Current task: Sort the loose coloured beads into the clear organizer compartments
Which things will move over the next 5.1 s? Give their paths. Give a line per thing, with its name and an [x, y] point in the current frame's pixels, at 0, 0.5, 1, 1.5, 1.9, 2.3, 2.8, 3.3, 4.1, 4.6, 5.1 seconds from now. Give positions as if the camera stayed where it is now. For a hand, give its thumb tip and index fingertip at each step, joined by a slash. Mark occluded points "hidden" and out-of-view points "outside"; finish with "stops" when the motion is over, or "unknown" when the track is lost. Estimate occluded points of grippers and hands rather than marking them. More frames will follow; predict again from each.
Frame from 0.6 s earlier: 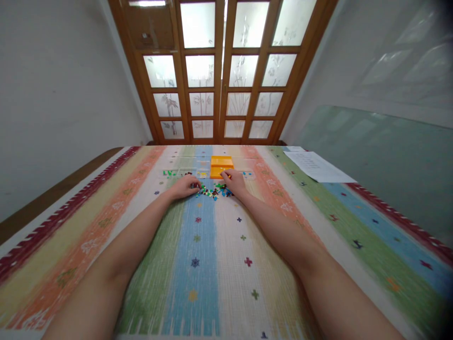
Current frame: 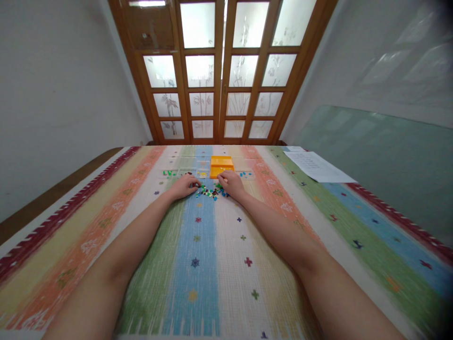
left hand: [197, 189]/[201, 188] [197, 188]/[199, 189] [187, 175]/[187, 174] [183, 172]/[184, 170] [184, 173]/[185, 170] [185, 174]/[187, 172] [189, 179]/[192, 178] [195, 183]/[199, 181] [200, 187]/[203, 188] [199, 185]/[202, 187] [188, 173]/[191, 174]
right hand: [219, 177]/[219, 181] [212, 184]/[213, 187] [208, 188]/[208, 189] [202, 196]/[197, 197] [202, 197]/[196, 197] [204, 193]/[197, 192] [222, 174]/[217, 170] [222, 175]/[220, 170] [219, 177]/[218, 172] stops

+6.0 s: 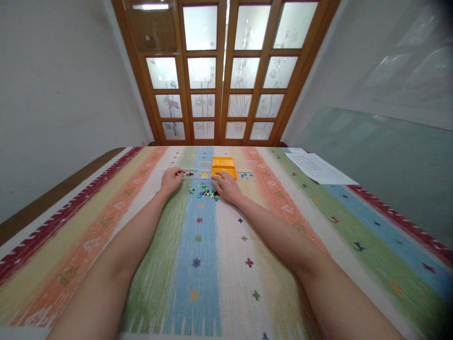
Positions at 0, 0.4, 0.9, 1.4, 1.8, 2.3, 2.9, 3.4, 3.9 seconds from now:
left hand: [182, 174]/[185, 174] [189, 184]/[190, 185] [194, 185]/[194, 187] [194, 183]/[195, 184] [195, 183]/[196, 184] [195, 183]/[197, 184] [195, 183]/[196, 184] [196, 183]/[197, 185] [200, 187]/[204, 186]
right hand: [214, 183]/[211, 179] [214, 184]/[211, 179] [212, 186]/[210, 180] [203, 192]/[199, 188] [201, 194]/[197, 191] [202, 193]/[198, 191] [201, 194]/[197, 191] [211, 181]/[207, 176] [224, 172]/[219, 170]

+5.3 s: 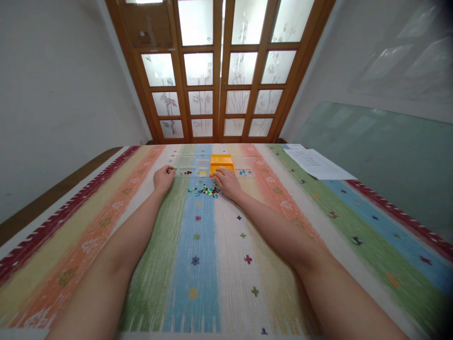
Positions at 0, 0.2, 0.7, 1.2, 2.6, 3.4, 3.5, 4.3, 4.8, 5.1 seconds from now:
small green bead: hidden hidden hidden hidden hidden hidden hidden hidden [183, 180] [170, 170]
left hand: [174, 171]/[174, 170] [171, 171]/[170, 171] [190, 183]/[191, 184] [190, 191]/[192, 191] [175, 172]/[178, 170] [181, 174]/[184, 174] [181, 174]/[184, 174] [188, 189]/[188, 190] [185, 184]/[184, 183] [171, 170]/[170, 170]
right hand: [214, 178]/[212, 176] [210, 182]/[207, 179] [208, 185]/[206, 182] [208, 185]/[206, 183] [192, 201]/[186, 196] [192, 176]/[189, 172] [192, 178]/[189, 174] [200, 184]/[200, 186] [195, 193]/[193, 194] [195, 194]/[192, 194]

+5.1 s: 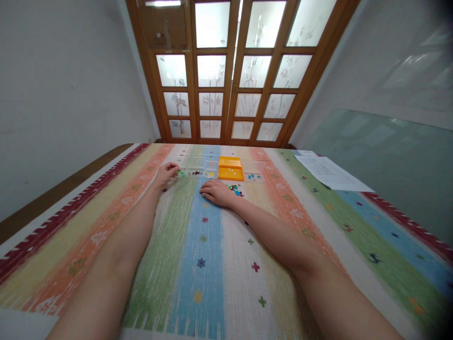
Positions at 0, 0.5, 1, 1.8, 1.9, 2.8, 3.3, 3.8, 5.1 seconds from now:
left hand: [180, 169]/[178, 169] [173, 168]/[173, 169] [191, 174]/[192, 174] [202, 187]/[203, 188] [202, 187]/[203, 188] [204, 188]/[204, 189] [201, 185]/[201, 186] [200, 184]/[200, 186] [205, 191]/[207, 190]
right hand: [202, 195]/[199, 195] [202, 195]/[199, 195] [229, 171]/[226, 170] [233, 171]/[231, 167] [233, 171]/[231, 167] [231, 173]/[228, 169] [213, 183]/[211, 183] [206, 189]/[204, 191] [215, 178]/[217, 183]

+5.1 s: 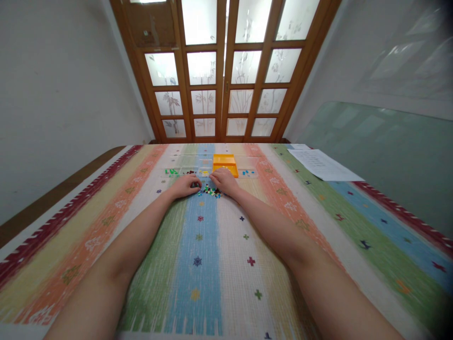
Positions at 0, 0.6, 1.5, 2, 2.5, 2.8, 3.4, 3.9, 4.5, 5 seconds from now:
small green bead: hidden hidden hidden hidden [185, 171] [172, 167] [172, 167] hidden hidden hidden
left hand: [200, 189]/[202, 188] [192, 176]/[192, 176] [190, 172]/[191, 170] [196, 188]/[199, 187] [187, 173]/[186, 172] [173, 169]/[173, 167] [174, 169]/[174, 165] [202, 184]/[204, 182] [218, 200]/[221, 184] [216, 201]/[221, 186]
right hand: [210, 177]/[212, 181] [208, 179]/[210, 183] [208, 180]/[210, 183] [210, 185]/[207, 185] [209, 187]/[206, 188] [210, 187]/[209, 186] [217, 173]/[215, 173] [233, 165]/[229, 162] [229, 178]/[227, 179] [231, 186]/[227, 185]

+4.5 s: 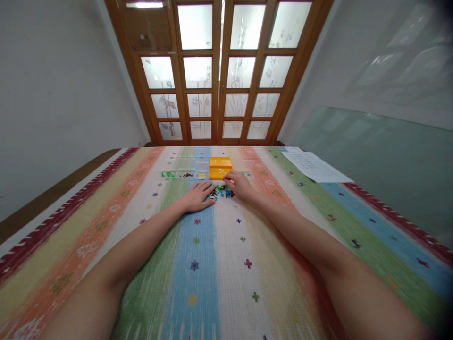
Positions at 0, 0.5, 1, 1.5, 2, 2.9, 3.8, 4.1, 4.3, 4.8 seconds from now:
small blue bead: hidden hidden hidden [223, 192] [233, 180] hidden hidden hidden hidden hidden
left hand: [215, 202]/[218, 187] [213, 204]/[218, 189] [208, 211]/[215, 195] [209, 213]/[218, 198] [208, 206]/[215, 203] [205, 197]/[206, 198] [211, 205]/[219, 201] [211, 204]/[220, 200] [211, 205]/[220, 201] [207, 199]/[215, 194]
right hand: [226, 181]/[223, 182] [227, 188]/[224, 188] [224, 196]/[222, 195] [222, 196]/[222, 194] [234, 181]/[234, 181] [231, 189]/[227, 188] [219, 195]/[219, 196] [219, 195]/[219, 196] [218, 196]/[218, 196] [221, 192]/[219, 192]

